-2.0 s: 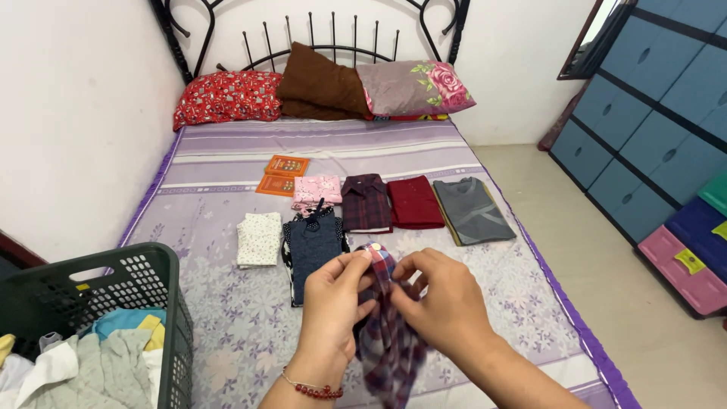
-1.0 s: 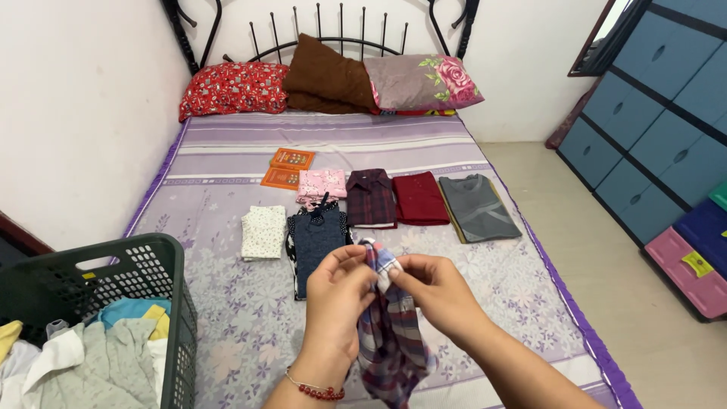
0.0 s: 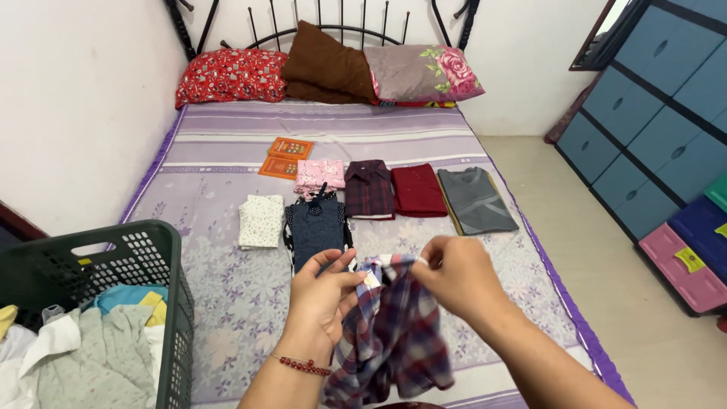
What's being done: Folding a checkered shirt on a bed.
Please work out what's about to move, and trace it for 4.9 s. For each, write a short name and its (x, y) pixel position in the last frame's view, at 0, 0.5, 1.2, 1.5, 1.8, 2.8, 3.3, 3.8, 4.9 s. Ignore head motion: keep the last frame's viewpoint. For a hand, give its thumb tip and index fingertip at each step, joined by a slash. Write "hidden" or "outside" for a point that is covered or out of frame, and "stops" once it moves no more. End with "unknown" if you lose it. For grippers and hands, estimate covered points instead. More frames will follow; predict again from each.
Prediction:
red, blue and white checkered shirt: (394, 333) (384, 342) (380, 337) (381, 339) (385, 337) (383, 341) (380, 328) (372, 329) (377, 343)
left hand: (359, 275)/(340, 256) (374, 284)/(353, 262) (378, 282)/(355, 259) (377, 280)/(356, 260) (377, 278)/(355, 259) (377, 282)/(374, 267) (379, 278)/(378, 254) (357, 258)/(366, 249) (373, 277)/(356, 266)
right hand: (410, 273)/(421, 277) (385, 282)/(390, 292) (389, 284)/(398, 294) (384, 286)/(390, 295) (382, 294)/(393, 289) (388, 277)/(389, 268) (390, 271)/(391, 261) (391, 283)/(394, 272) (387, 273)/(388, 275)

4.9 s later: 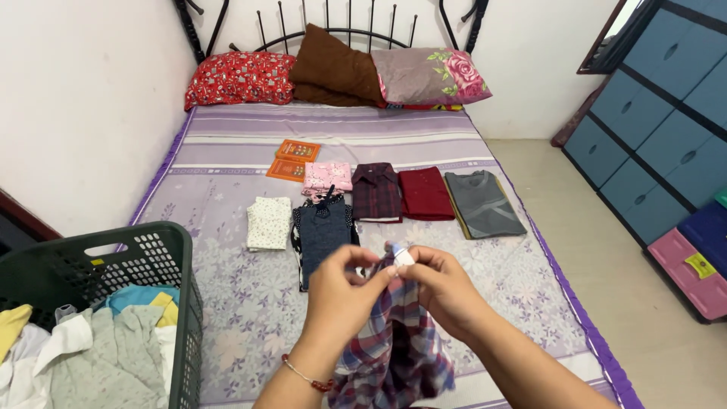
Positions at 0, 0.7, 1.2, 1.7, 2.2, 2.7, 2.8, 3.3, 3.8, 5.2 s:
red, blue and white checkered shirt: (392, 339) (397, 326) (416, 331) (404, 350) (401, 342) (401, 354) (401, 354) (397, 346) (397, 356) (385, 319)
left hand: (388, 273)/(370, 262) (388, 278)/(387, 280) (366, 268)/(368, 273) (385, 296)/(383, 302) (380, 293)/(389, 304) (389, 298)/(393, 306) (390, 299)/(394, 307) (385, 294)/(389, 303) (392, 292)/(391, 301) (359, 262)/(374, 293)
right hand: (402, 269)/(403, 272) (418, 258)/(408, 261) (425, 258)/(424, 267) (413, 285)/(415, 292) (400, 295)/(402, 302) (401, 295)/(403, 295) (401, 294)/(403, 294) (406, 291)/(398, 294) (400, 304)/(398, 294) (396, 233)/(383, 241)

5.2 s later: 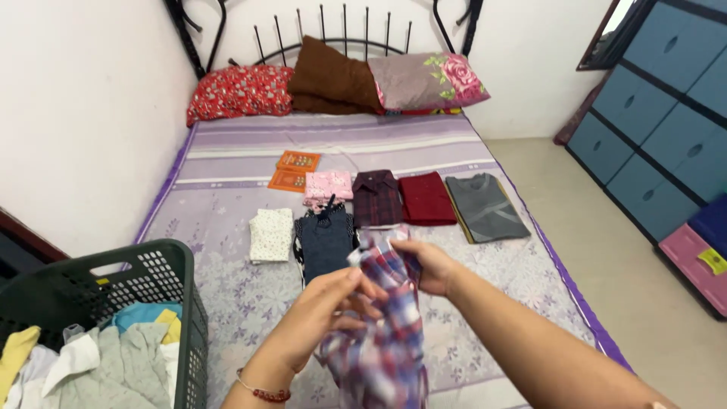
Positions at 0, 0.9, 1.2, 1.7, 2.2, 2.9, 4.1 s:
red, blue and white checkered shirt: (384, 329) (458, 258) (477, 245) (402, 270) (368, 276) (362, 275) (385, 297)
left hand: (352, 274)/(368, 305) (376, 240)/(365, 225) (421, 261)/(423, 275) (400, 190)/(417, 210) (347, 235)/(353, 210) (343, 229)/(329, 203) (362, 261)/(354, 254)
right hand: (394, 243)/(382, 251) (525, 156)/(489, 146) (549, 178)/(515, 160) (433, 216)/(418, 229) (412, 240)/(401, 254) (404, 248)/(399, 261) (387, 266)/(389, 276)

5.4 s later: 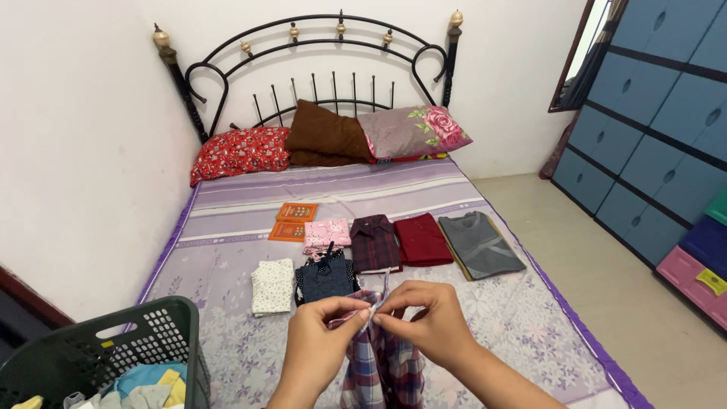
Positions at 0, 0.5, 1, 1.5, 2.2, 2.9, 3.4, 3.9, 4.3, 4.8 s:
red, blue and white checkered shirt: (383, 358) (385, 361) (385, 361) (388, 357) (384, 355) (374, 364) (366, 359) (336, 355) (330, 354) (328, 345)
left hand: (366, 314)/(367, 311) (369, 305)/(367, 299) (372, 305)/(371, 301) (375, 311)/(374, 302) (356, 332)/(343, 316) (321, 307)/(342, 307) (314, 299)/(336, 301) (282, 273)/(306, 270) (269, 276)/(292, 269) (227, 286)/(256, 273)
right hand: (381, 318)/(380, 312) (380, 311)/(381, 301) (385, 304)/(384, 304) (424, 249)/(409, 292) (405, 287)/(395, 295) (419, 296)/(400, 305) (404, 310)/(396, 310) (400, 337)/(397, 350) (390, 346)/(388, 384) (432, 292)/(425, 299)

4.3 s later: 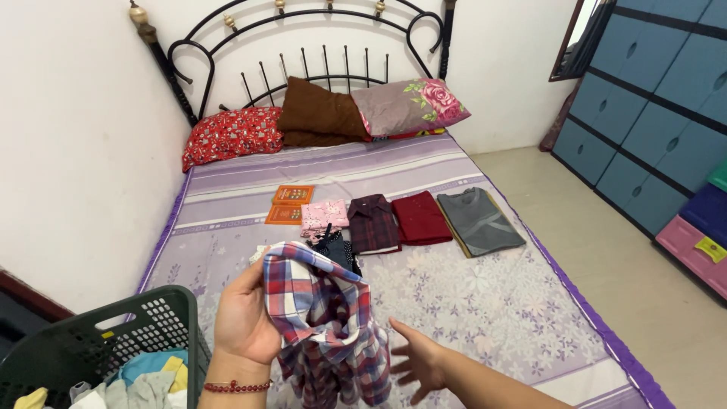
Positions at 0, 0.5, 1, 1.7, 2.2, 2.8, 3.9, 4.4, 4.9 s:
red, blue and white checkered shirt: (329, 329) (329, 321) (353, 291) (380, 210) (394, 230) (420, 255) (658, 290) (566, 335) (461, 351)
left hand: (264, 255)/(287, 247) (222, 266)/(252, 253) (225, 261)/(250, 253) (302, 313)/(313, 309) (316, 303)/(332, 301) (263, 263)/(263, 266) (514, 223)/(512, 221) (465, 271)/(465, 269) (361, 336)/(360, 329)
right hand: (391, 320)/(390, 356) (431, 266)/(425, 274) (447, 210)/(439, 219) (384, 74)/(363, 105) (519, 52)/(482, 83) (601, 201)/(581, 214) outside outside/(724, 406) outside

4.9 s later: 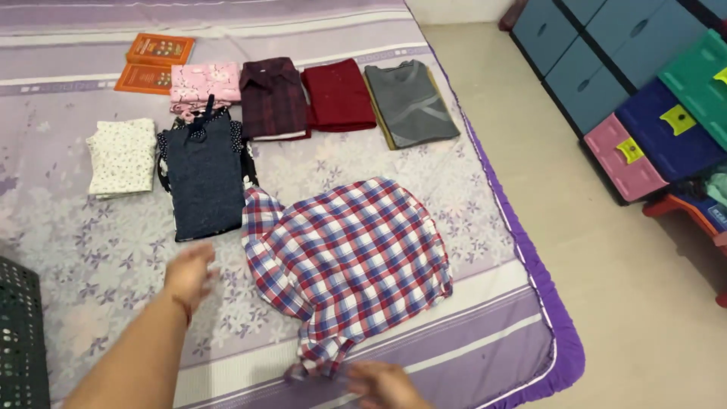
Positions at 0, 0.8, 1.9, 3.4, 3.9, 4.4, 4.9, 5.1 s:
red, blue and white checkered shirt: (346, 264) (340, 257) (345, 66) (541, 187) (369, 7) (398, 258) (369, 358) (370, 355)
left hand: (209, 254)/(211, 245) (310, 328)/(314, 331) unknown
right hand: (362, 364)/(355, 365) (415, 285)/(422, 295) outside unknown

